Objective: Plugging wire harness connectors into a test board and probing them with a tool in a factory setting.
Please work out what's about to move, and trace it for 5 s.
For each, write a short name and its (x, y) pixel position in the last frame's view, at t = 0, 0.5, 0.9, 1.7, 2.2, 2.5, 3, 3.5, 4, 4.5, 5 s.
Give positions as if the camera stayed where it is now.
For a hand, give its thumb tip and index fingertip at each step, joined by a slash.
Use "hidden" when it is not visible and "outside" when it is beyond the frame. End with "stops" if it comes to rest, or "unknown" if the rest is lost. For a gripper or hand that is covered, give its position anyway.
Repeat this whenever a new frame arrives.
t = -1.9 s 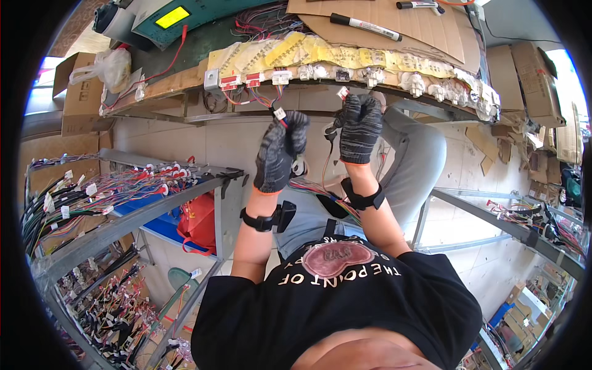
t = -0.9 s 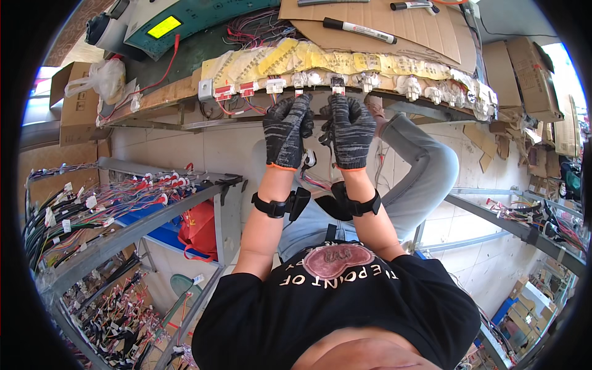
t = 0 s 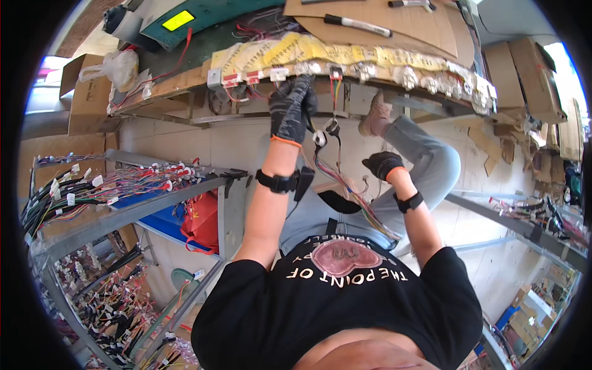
multicolored wire harness with white connectors: (333, 171) (350, 163) (347, 158) (353, 155) (364, 165) (360, 161) (356, 158) (367, 147) (394, 171) (398, 154) (401, 147)
left hand: (305, 77)/(308, 84) (317, 96)/(315, 87) (349, 163)/(353, 156) (389, 191)/(392, 186) (388, 194)/(384, 198) (373, 183)/(372, 180) (386, 201)/(383, 188) (398, 192)/(391, 174) (391, 158)/(395, 138) (388, 109)/(394, 117) (400, 93)/(408, 104)
right hand: (365, 160)/(374, 162) (360, 132)/(361, 132) (367, 103)/(357, 102) (393, 208)/(390, 197) (337, 215)/(334, 200) (412, 189)/(411, 187) (394, 163)/(386, 150) (391, 168)/(378, 154) (419, 118)/(417, 115) (433, 102)/(422, 100) (449, 123)/(449, 118)

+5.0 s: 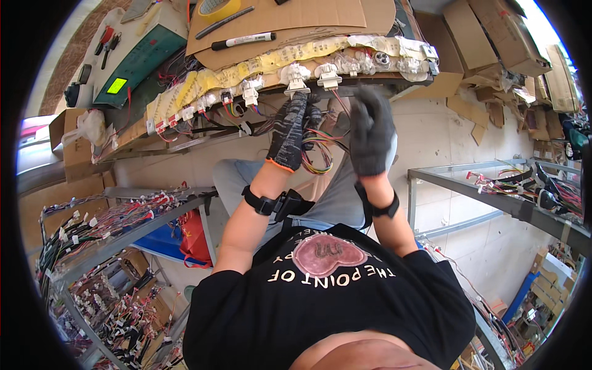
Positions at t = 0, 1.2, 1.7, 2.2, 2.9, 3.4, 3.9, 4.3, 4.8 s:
multicolored wire harness with white connectors: (316, 148) (308, 146) (316, 128) (315, 121) (344, 138) (341, 146) (360, 175) (343, 142) (336, 136)
left hand: (301, 93)/(316, 100) (352, 167)/(354, 149) (358, 142)/(354, 129) (355, 139)/(355, 119) (368, 155)/(363, 143) (402, 161)/(397, 161) (420, 167)/(429, 164) (403, 169)/(405, 172) (394, 143)/(392, 129)
right hand: (360, 109)/(360, 103) (359, 156)/(367, 142) (351, 108)/(358, 104) (355, 97)/(360, 93) (416, 123)/(406, 112) (438, 150)/(426, 140) (345, 228)/(333, 218) (432, 138)/(412, 128) (417, 118)/(412, 107)

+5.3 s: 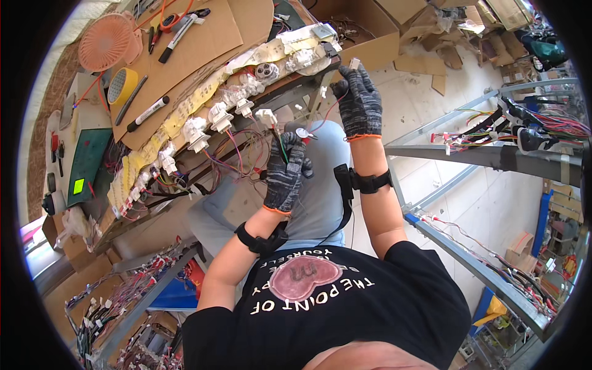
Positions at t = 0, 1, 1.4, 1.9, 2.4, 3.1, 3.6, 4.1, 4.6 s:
multicolored wire harness with white connectors: (254, 165) (252, 160) (246, 162) (245, 159) (246, 157) (249, 161) (248, 161) (249, 161) (241, 162)
left hand: (298, 144)/(298, 137) (300, 151)/(292, 140) (298, 149)/(293, 143) (291, 148)/(293, 143) (294, 144)/(297, 138) (306, 130)/(306, 122) (306, 132)/(305, 127) (290, 134)/(292, 125) (287, 141)/(289, 132)
right hand: (348, 74)/(346, 66) (341, 62)/(333, 69) (319, 83)/(313, 84) (317, 76)/(312, 82) (320, 76)/(315, 83) (304, 89)/(301, 88) (306, 80)/(303, 77) (304, 76)/(303, 81) (294, 111)/(293, 105)

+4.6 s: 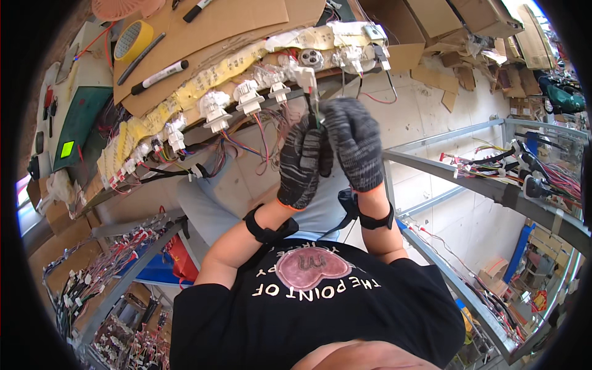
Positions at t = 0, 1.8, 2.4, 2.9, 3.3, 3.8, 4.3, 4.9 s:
multicolored wire harness with white connectors: (264, 153) (254, 148) (258, 147) (238, 159) (241, 153) (242, 140) (222, 165) (221, 164)
left hand: (316, 139)/(319, 129) (226, 198)/(234, 193) (182, 172)/(177, 166) (169, 158)/(168, 162) (170, 148)/(168, 150) (142, 188)/(137, 188) (140, 175)/(140, 167) (137, 169)/(137, 164)
right hand: (336, 112)/(334, 104) (330, 61)/(332, 40) (337, 62)/(330, 34) (337, 51)/(332, 34) (346, 60)/(339, 33) (331, 64)/(339, 42) (346, 62)/(333, 33) (349, 58)/(336, 35)

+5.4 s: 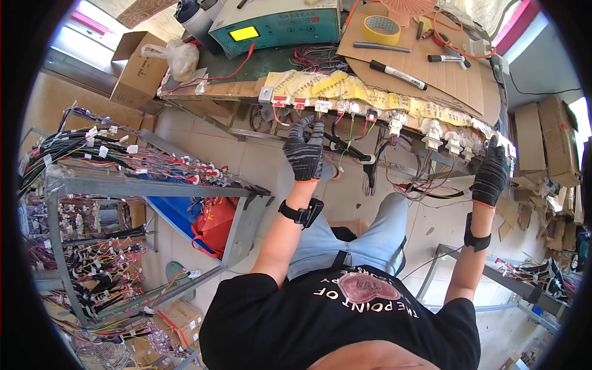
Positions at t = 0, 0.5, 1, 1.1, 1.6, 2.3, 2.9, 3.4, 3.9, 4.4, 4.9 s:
white marker with black cap: (399, 75) (399, 75) (399, 75) (399, 75) (399, 75) (399, 75) (399, 75) (399, 75) (399, 75) (404, 92) (408, 109)
left hand: (318, 125)/(311, 121) (318, 120)/(318, 119) (318, 117)/(319, 117) (319, 117)/(321, 117) (317, 117)/(313, 115) (319, 114)/(321, 116) (321, 126)/(323, 111) (318, 115)/(323, 117) (317, 116)/(313, 116) (397, 108)/(397, 100) (344, 153)/(348, 143)
right hand: (494, 158)/(495, 136) (493, 157)/(493, 135) (477, 157)/(494, 135) (486, 157)/(492, 135) (491, 153)/(492, 136) (491, 154)/(493, 134) (479, 157)/(492, 136) (488, 156)/(493, 138) (477, 160)/(494, 137) (432, 171)/(422, 168) (387, 102)/(395, 109)

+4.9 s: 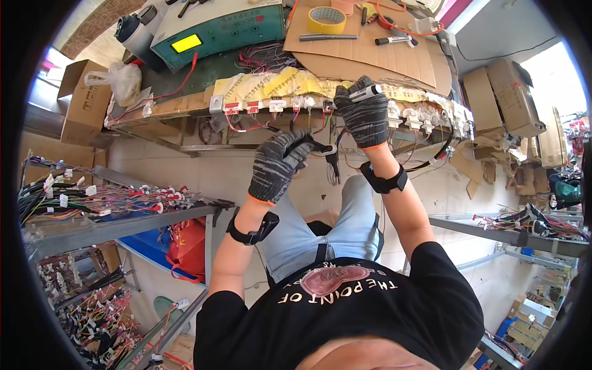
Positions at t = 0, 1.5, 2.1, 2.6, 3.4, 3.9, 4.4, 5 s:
multicolored wire harness with white connectors: (347, 151) (346, 192) (366, 199) (363, 260) (369, 269) hidden hidden hidden
white marker with black cap: (363, 93) (348, 51) stops
left hand: (306, 149)/(309, 139) (250, 262)/(251, 257) (315, 227)/(312, 196) (295, 278)/(290, 266) (355, 289)/(354, 283) unknown
right hand: (341, 90)/(350, 96) (443, 135)/(452, 119) (447, 158)/(452, 135) (410, 232)/(409, 227) (411, 204)/(419, 187) unknown

